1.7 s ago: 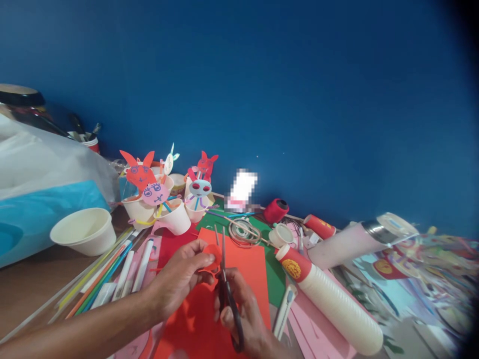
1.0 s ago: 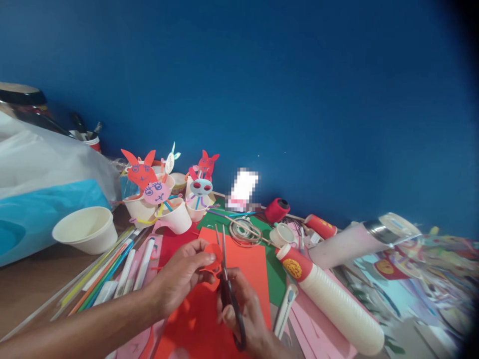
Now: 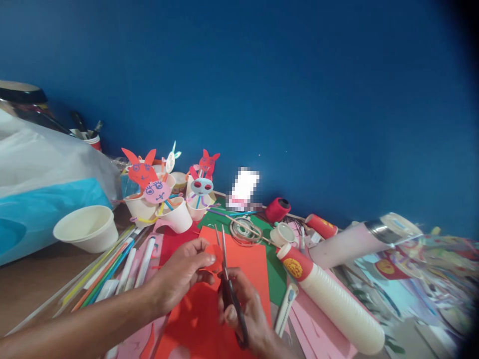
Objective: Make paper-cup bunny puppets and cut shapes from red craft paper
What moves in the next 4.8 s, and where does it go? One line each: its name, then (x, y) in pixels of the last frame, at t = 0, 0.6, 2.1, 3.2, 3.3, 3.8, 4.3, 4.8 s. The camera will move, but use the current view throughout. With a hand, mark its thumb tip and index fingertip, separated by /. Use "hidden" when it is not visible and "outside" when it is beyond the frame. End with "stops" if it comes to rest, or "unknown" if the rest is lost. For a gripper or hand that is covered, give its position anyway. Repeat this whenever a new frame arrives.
right hand: (227, 311)/(219, 283) (228, 314)/(219, 284) (230, 319)/(218, 287) (228, 318)/(217, 285) (227, 319)/(217, 286) (228, 317)/(219, 285) (228, 319)/(216, 288) (227, 325)/(217, 287)

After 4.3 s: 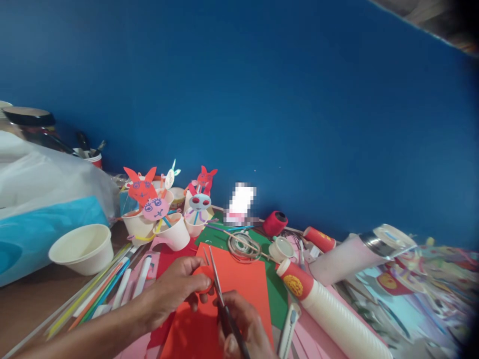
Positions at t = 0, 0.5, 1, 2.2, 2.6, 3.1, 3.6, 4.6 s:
left hand: (213, 281)/(214, 280) (212, 285)/(212, 284) (209, 284)/(211, 283) (208, 283)/(211, 284) (208, 284)/(208, 284) (209, 284)/(211, 283) (210, 280)/(207, 282) (204, 277)/(204, 280)
right hand: (228, 346)/(214, 311) (226, 353)/(216, 310) (224, 350)/(216, 310) (229, 348)/(215, 310) (226, 345)/(214, 310) (224, 344)/(215, 308) (227, 335)/(217, 305) (230, 339)/(217, 310)

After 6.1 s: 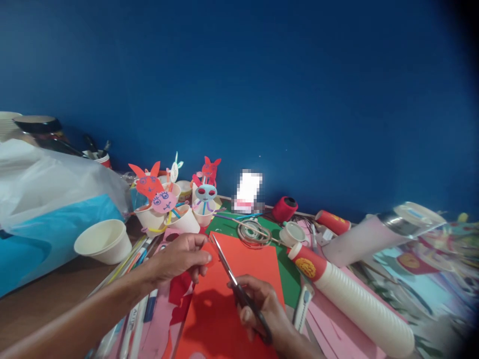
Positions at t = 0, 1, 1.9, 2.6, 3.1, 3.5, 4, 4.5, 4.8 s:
black-handled scissors: (236, 283) (237, 280) (237, 282) (237, 283) (236, 282) (249, 265) (248, 267) (260, 257) (255, 259)
small red paper piece: (208, 251) (208, 248) (211, 255) (212, 255) (212, 253) (212, 255) (232, 300) (238, 284) (229, 273)
left hand: (215, 258)/(212, 259) (213, 254)/(211, 260) (217, 262)/(213, 267) (216, 261)/(215, 264) (218, 258)/(216, 264) (219, 259)/(213, 267) (234, 309)/(228, 316) (238, 286)/(233, 283) (232, 274)/(229, 277)
right hand: (236, 317)/(229, 290) (244, 313)/(230, 288) (243, 312)/(229, 289) (245, 312)/(228, 289) (245, 312)/(228, 288) (256, 292)/(240, 268) (238, 299)/(242, 268) (247, 283)/(252, 261) (247, 285)/(247, 267)

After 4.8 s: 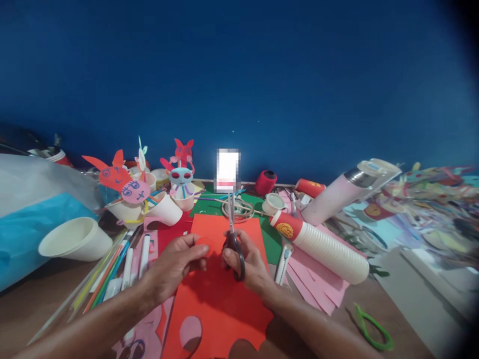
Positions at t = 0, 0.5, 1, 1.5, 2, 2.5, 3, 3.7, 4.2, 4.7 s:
black-handled scissors: (232, 231) (215, 261) stops
small red paper piece: (207, 247) (192, 240) (195, 246) stops
left hand: (211, 248)/(207, 251) (197, 239)/(192, 243) (201, 250)/(197, 247) (201, 250)/(200, 247) (200, 249)/(200, 247) (201, 249)/(202, 246) (202, 250)/(201, 247) (201, 251)/(198, 247) (201, 253)/(197, 250) (201, 251)/(201, 245)
right hand: (224, 254)/(225, 239) (215, 285)/(211, 270) (217, 293)/(208, 274) (215, 292)/(206, 271) (214, 292)/(206, 271) (213, 291)/(207, 271) (214, 292)/(209, 272) stops

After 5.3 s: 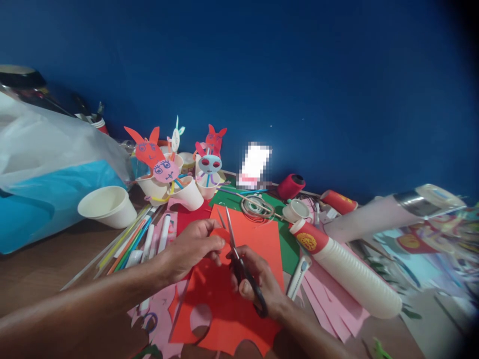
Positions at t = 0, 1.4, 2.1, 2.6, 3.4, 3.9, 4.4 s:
small red paper piece: (221, 238) (219, 236) (219, 235) (216, 229) (219, 234) stops
left hand: (226, 242)/(228, 238) (224, 240)/(222, 236) (224, 237)/(227, 235) (221, 232)/(220, 234) (224, 238)/(224, 237) stops

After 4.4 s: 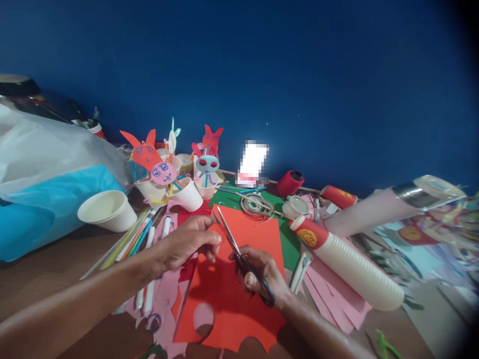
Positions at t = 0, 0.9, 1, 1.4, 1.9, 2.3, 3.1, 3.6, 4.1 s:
black-handled scissors: (239, 252) (239, 252) (239, 252) (239, 251) (238, 252) (237, 253) (237, 255) (239, 249) (253, 231)
small red paper piece: (216, 233) (214, 230) (214, 230) (214, 231) (214, 232) (215, 235) (213, 235) (210, 233) (214, 215)
left hand: (222, 239)/(227, 235) (218, 236)/(221, 232) (219, 235)/(220, 232) (219, 238)/(223, 235) (219, 240)/(223, 239) (218, 243)/(229, 235) (218, 243)/(228, 236) (211, 241)/(216, 234) (214, 214)/(209, 213)
right hand: (246, 280)/(231, 261) (244, 277)/(232, 260) (244, 276)/(232, 259) (246, 277)/(232, 259) (244, 277)/(233, 260) (243, 278)/(232, 261) (239, 282)/(230, 261) (248, 270)/(232, 258) (262, 248)/(257, 229)

